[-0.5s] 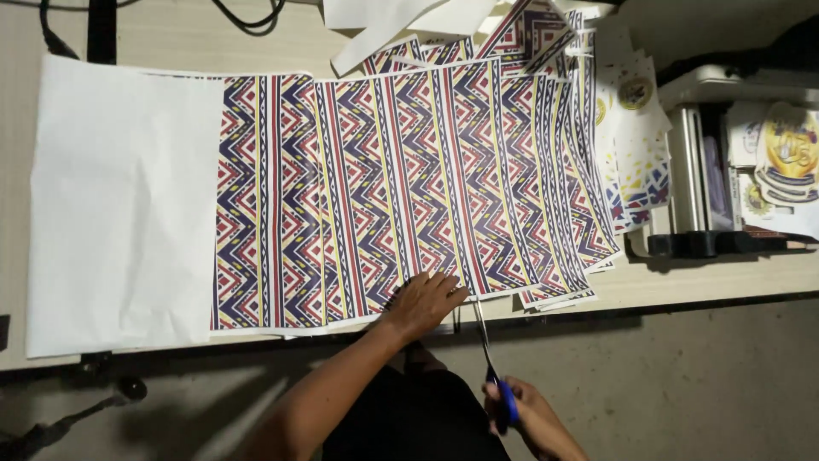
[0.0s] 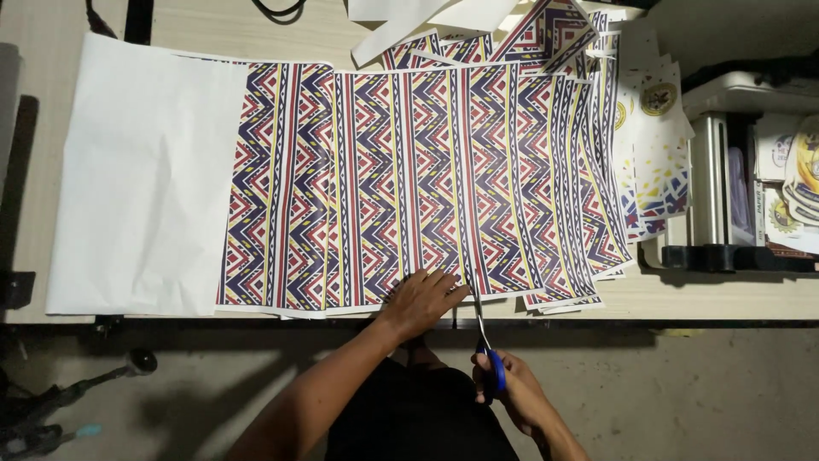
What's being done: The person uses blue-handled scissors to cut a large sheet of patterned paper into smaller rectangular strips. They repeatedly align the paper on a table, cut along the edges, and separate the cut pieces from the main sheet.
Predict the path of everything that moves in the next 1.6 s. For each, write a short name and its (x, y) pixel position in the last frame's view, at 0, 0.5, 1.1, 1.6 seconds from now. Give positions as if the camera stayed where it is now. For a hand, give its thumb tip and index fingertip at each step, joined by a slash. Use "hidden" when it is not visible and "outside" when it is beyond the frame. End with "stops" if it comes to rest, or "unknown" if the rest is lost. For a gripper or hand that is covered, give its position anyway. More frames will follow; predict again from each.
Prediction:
right hand: (479, 354)/(479, 366) (477, 354)/(481, 369) (476, 339)/(481, 355) (473, 334)/(478, 348)

